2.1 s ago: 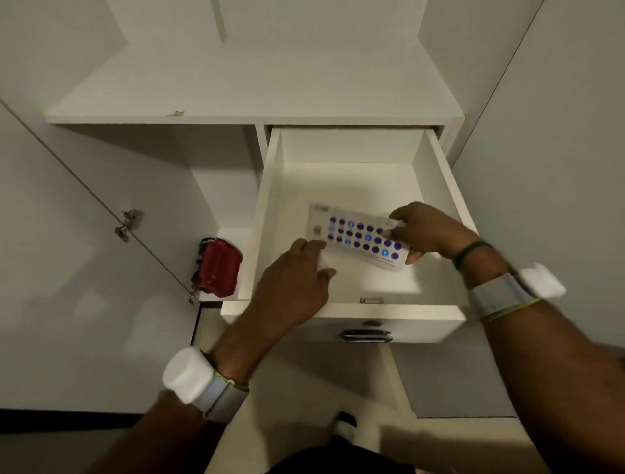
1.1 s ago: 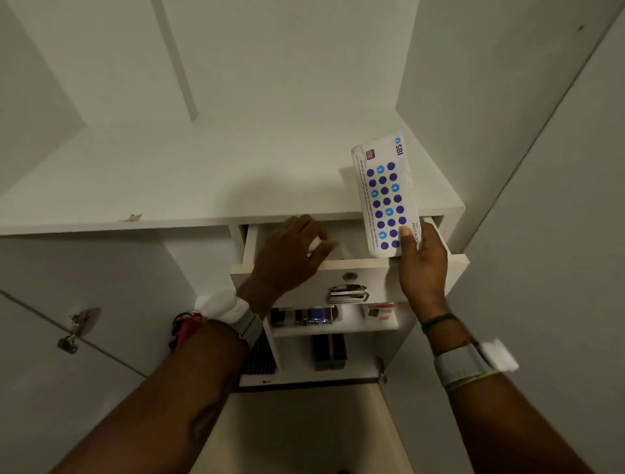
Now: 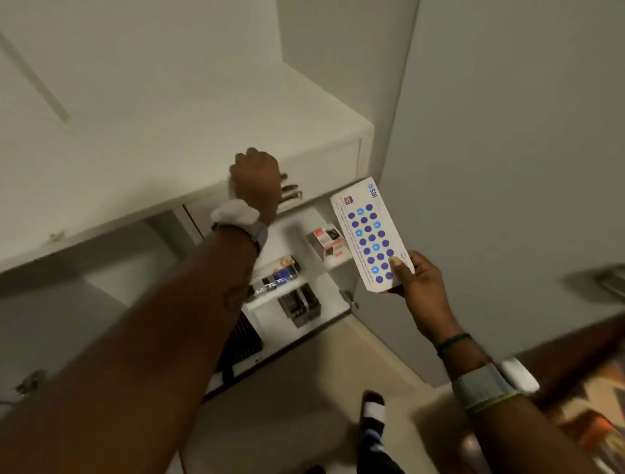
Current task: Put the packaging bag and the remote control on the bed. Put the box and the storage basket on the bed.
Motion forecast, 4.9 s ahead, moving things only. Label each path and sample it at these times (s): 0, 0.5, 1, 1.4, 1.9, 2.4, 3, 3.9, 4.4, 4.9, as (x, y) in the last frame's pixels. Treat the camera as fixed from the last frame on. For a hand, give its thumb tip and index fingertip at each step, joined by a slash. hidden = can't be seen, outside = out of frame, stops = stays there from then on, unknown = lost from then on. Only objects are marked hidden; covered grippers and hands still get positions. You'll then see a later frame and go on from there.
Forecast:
white envelope with blue dots: (372, 236) outside outside outside outside outside stops
small white case: hidden (579, 464) outside outside outside hidden hidden hidden hidden hidden
left hand: (251, 171)/(262, 188) (570, 468)/(553, 459) outside outside outside outside outside outside (298, 376)/(296, 378) (273, 278)/(266, 268)
right hand: (394, 260)/(389, 258) outside outside outside outside outside outside outside (353, 335)/(354, 339) (319, 247)/(329, 226)

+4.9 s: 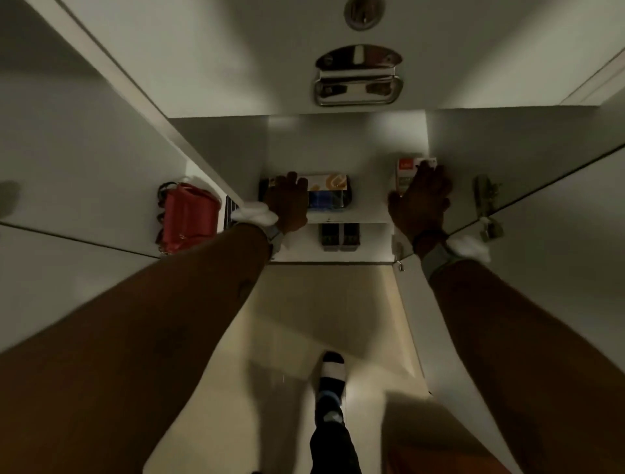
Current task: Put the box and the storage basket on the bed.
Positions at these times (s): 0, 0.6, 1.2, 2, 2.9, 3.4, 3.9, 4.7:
clear packet with blue and orange print: (311, 193) (309, 195) (269, 333) outside outside outside outside outside
small red and white box: (415, 176) (416, 179) (385, 395) outside outside outside outside outside
left hand: (300, 207)/(298, 186) (304, 209)/(305, 174) (245, 387)/(231, 344) outside outside outside outside outside
right hand: (390, 196)/(427, 168) (389, 196)/(427, 175) (344, 434)/(395, 415) outside outside outside outside outside

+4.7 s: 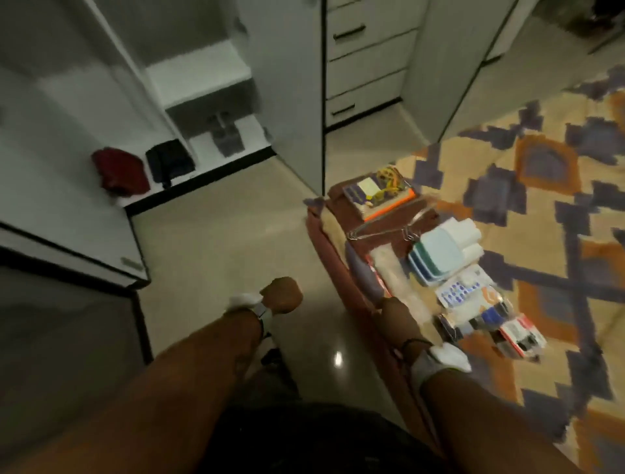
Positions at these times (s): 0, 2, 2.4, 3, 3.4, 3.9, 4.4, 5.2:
gray mesh basket with handle: (226, 134) hidden (234, 142) (250, 149) (287, 196) (325, 374) (426, 391) (491, 370)

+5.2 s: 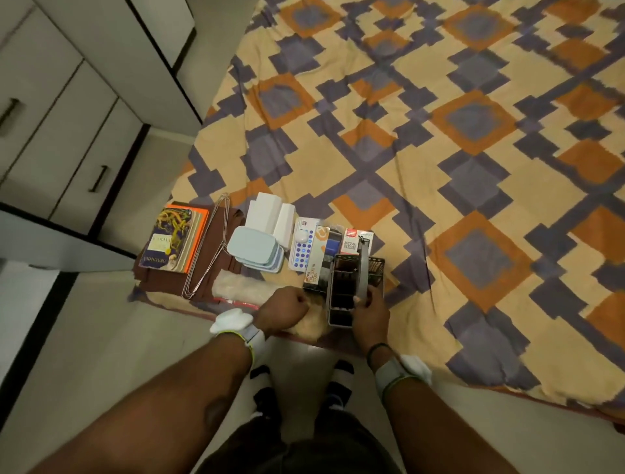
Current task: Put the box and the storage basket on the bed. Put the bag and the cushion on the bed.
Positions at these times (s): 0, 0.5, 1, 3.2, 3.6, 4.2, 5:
left hand: (305, 305)/(307, 309) (294, 315)/(297, 322) (263, 333)/(269, 336) outside unknown
right hand: (358, 299)/(361, 287) (352, 298)/(358, 295) (346, 307)/(368, 294) outside outside outside outside

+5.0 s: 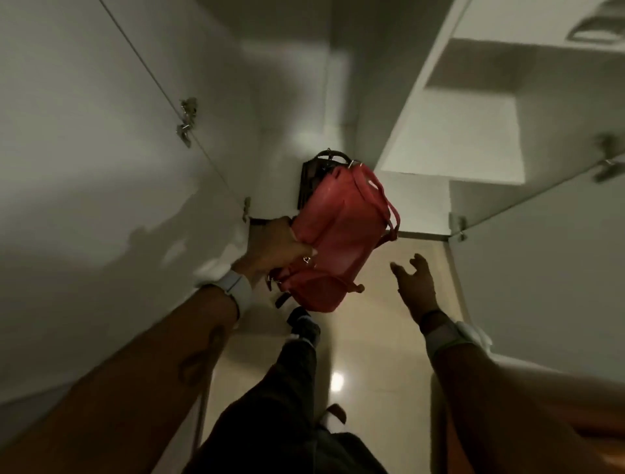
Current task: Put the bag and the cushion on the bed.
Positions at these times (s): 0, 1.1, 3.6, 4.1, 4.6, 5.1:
red handbag with dark brown bag: (337, 233) outside outside outside outside outside
left hand: (319, 256)/(305, 239) outside outside outside outside outside
right hand: (390, 263)/(414, 256) outside outside outside outside outside

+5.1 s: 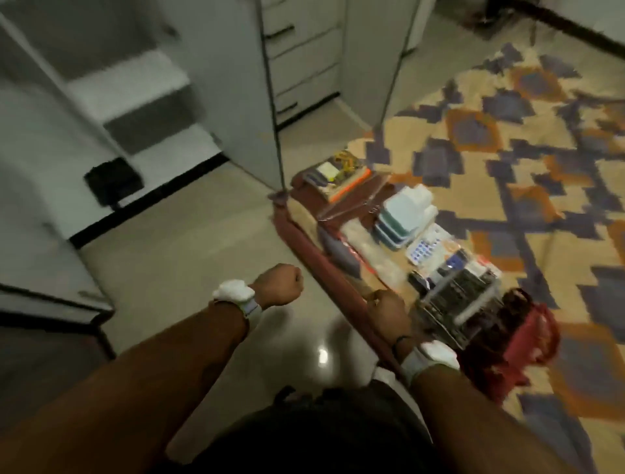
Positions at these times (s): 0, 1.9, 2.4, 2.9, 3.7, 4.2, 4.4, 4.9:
black pinstriped fabric pad: (113, 182) (113, 182) (118, 175) (107, 170) (86, 99) (277, 179) (349, 233) (523, 350)
right hand: (370, 303)/(370, 305) (119, 170)/(125, 173) (138, 184)/(146, 185) (124, 173)/(123, 174) (125, 116)/(128, 110) (315, 207)/(320, 214) (382, 272)/(392, 274) (553, 417)/(553, 419)

